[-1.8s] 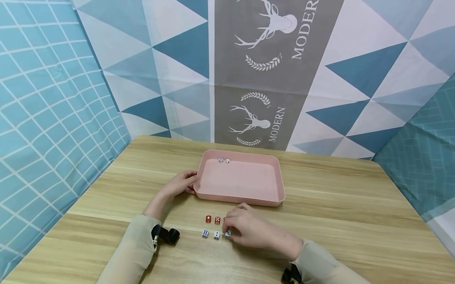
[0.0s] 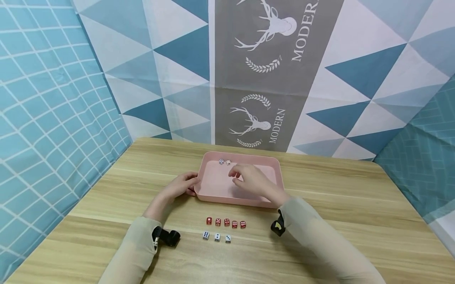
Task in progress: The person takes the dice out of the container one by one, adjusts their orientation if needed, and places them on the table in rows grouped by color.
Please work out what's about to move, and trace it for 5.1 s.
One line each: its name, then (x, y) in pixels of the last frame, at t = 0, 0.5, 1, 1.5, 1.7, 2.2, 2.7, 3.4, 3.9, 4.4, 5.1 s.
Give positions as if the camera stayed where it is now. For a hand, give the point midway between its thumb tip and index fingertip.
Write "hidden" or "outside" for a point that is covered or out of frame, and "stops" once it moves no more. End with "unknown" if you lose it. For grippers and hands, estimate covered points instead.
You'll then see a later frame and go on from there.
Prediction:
white die: (228, 162) (228, 162) (228, 162) hidden hidden hidden (238, 175) (240, 179) (241, 184) (243, 191) (242, 208)
right hand: (227, 179) (226, 168) (228, 167) (224, 168) (223, 167) (230, 173) (234, 176) (235, 180) (236, 186) (237, 192) (237, 209)

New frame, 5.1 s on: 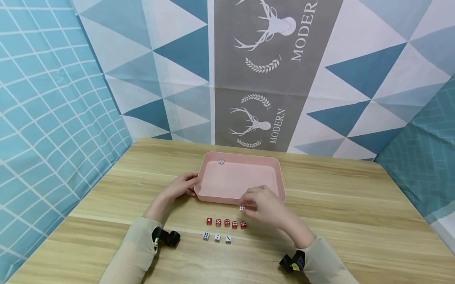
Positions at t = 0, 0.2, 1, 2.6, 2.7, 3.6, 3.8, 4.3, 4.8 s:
white die: (242, 208) (241, 214) (238, 229) (238, 239) stops
right hand: (237, 209) (236, 215) (232, 232) unknown

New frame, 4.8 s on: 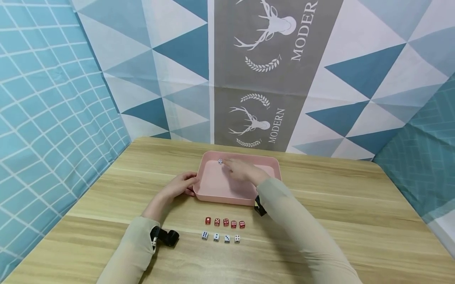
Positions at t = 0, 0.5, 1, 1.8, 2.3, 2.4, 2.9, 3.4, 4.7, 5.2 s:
white die: (220, 161) (220, 161) (220, 161) hidden hidden hidden (225, 172) (228, 174) (242, 184) (246, 190)
right hand: (220, 165) (220, 164) (218, 167) (213, 164) (217, 166) (218, 168) (222, 172) (223, 174) (237, 186) (241, 193)

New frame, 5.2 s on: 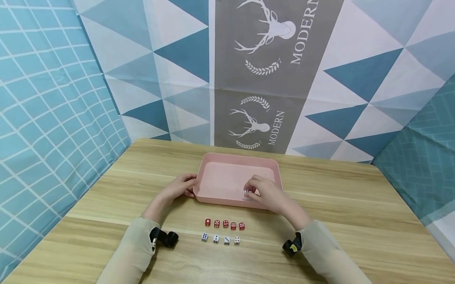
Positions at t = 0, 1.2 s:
white die: (246, 192) (248, 225)
right hand: (241, 194) (242, 229)

